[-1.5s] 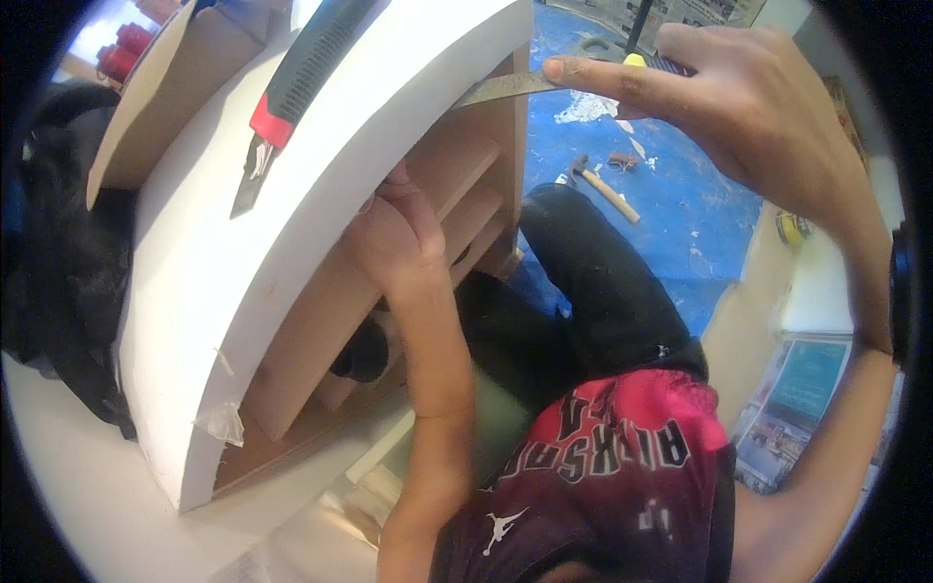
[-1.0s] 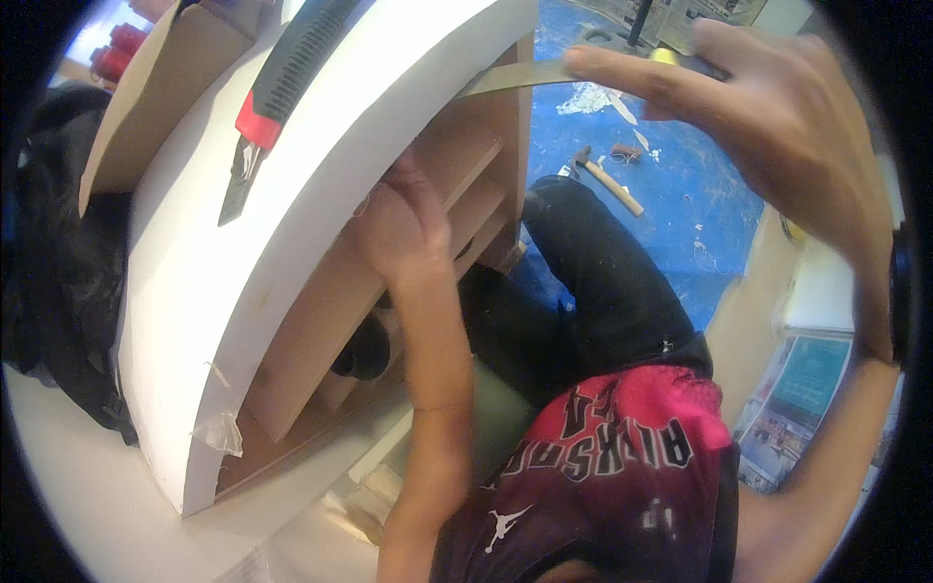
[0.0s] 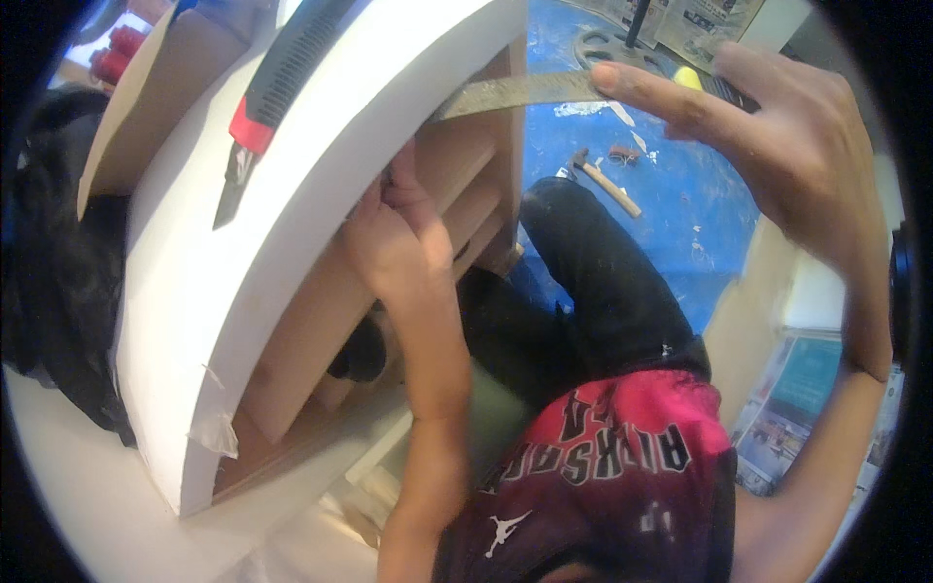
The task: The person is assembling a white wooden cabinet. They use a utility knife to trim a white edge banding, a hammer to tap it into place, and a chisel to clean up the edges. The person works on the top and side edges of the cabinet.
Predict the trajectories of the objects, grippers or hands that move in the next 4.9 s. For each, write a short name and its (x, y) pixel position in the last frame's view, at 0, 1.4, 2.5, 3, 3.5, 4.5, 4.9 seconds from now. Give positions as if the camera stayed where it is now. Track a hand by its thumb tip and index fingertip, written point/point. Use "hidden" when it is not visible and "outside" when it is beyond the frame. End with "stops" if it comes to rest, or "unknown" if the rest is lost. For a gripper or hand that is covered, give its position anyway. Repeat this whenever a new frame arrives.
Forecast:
flat metal file with black and yellow handle: (601, 85) (596, 69) (570, 44) (560, 36) (552, 43) (576, 102) (569, 45)
left hand: (355, 147)/(344, 118) (357, 125)/(346, 105) (349, 135)/(359, 116) (383, 148)/(362, 131) (370, 151)/(355, 138) (334, 174)/(337, 152) (350, 156)/(343, 141)
right hand: (665, 88)/(568, 53) (664, 80)/(572, 44) (657, 75)/(569, 46) (661, 79)/(568, 44) (647, 75)/(555, 55) (656, 94)/(553, 70) (642, 65)/(546, 43)

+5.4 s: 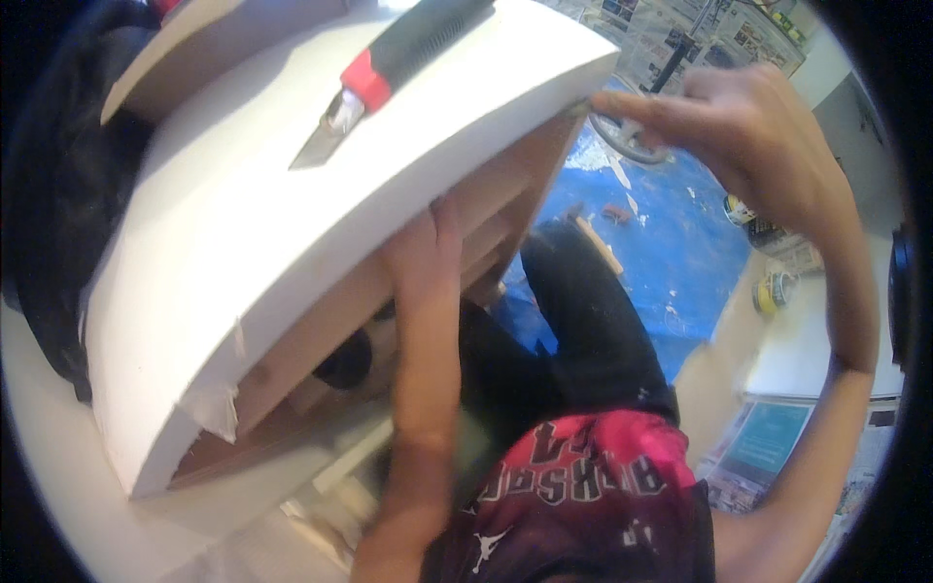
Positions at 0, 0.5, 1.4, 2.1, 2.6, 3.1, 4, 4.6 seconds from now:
flat metal file with black and yellow handle: (601, 106) (642, 169) (653, 225) (686, 253) (643, 176) (631, 249) (582, 295) (563, 327)
left hand: (423, 192)/(400, 172) (381, 181)/(385, 157) (414, 171)/(397, 123) (521, 235)/(467, 139) (533, 256)/(447, 165) (496, 300)/(409, 202) (483, 109)/(556, 46) (470, 111)/(539, 46)
right hand: (680, 134)/(614, 106) (718, 194)/(648, 151) (722, 258)/(686, 216) (689, 304)/(671, 303) (661, 213)/(641, 208) (664, 261)/(627, 239) (613, 301)/(561, 295) (600, 334)/(551, 332)

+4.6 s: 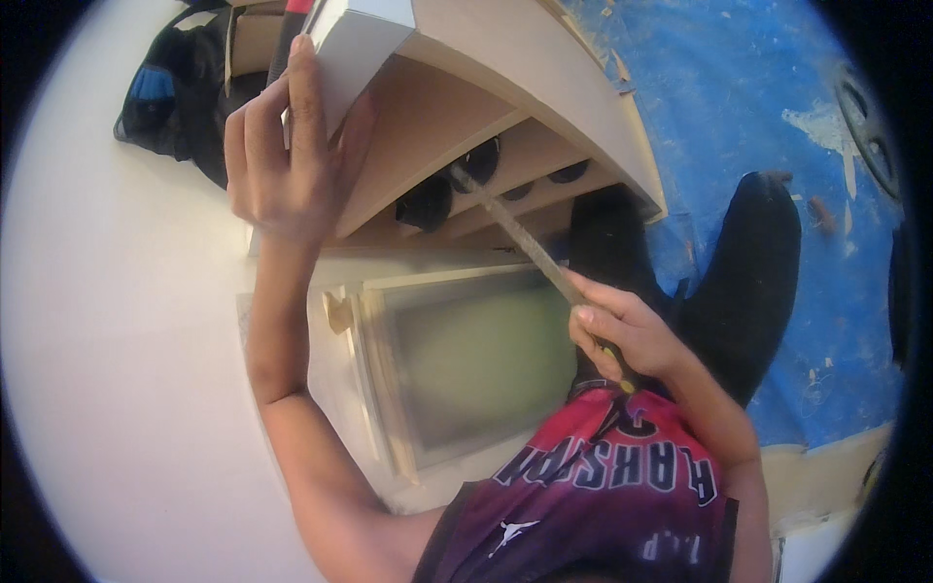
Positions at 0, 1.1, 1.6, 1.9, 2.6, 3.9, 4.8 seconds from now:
flat metal file with black and yellow handle: (557, 277) (498, 219) (364, 256) (350, 245) (319, 217) (304, 263) (290, 274)
left hand: (346, 83)/(315, 39) (342, 38)/outside (350, 75)/(392, 53) (351, 76)/(400, 60) (348, 56)/(396, 42) (345, 53)/(399, 40) (315, 229)/(288, 135)
right hand: (582, 312)/(554, 275) (538, 235)/(493, 205) (371, 251)/(377, 224) (356, 212)/(378, 185) (306, 236)/(320, 213) (294, 258)/(324, 228) (267, 297)/(298, 263)

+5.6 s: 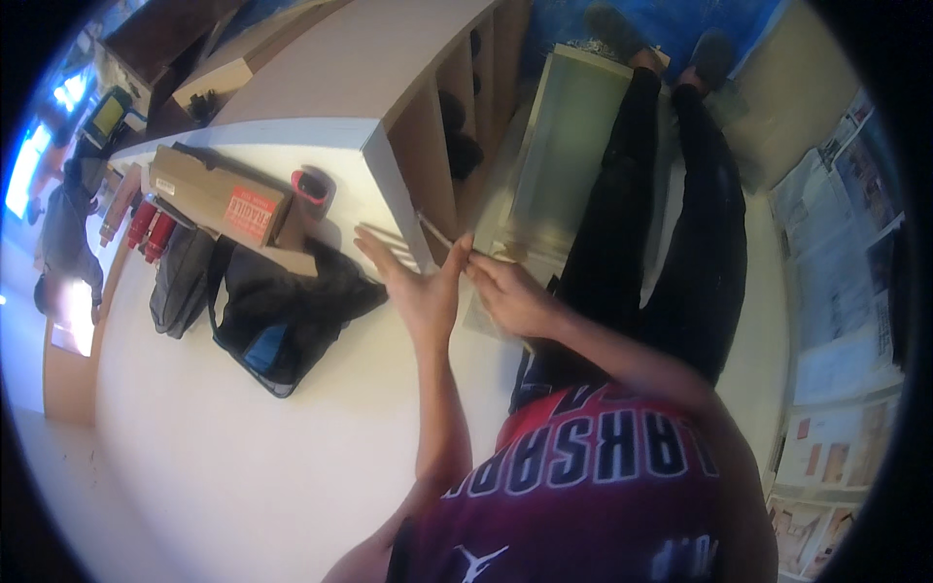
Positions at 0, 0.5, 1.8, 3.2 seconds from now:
left hand: (462, 239)/(366, 234) (450, 229)/(368, 233) (445, 226)/(371, 233) (455, 224)/(364, 228)

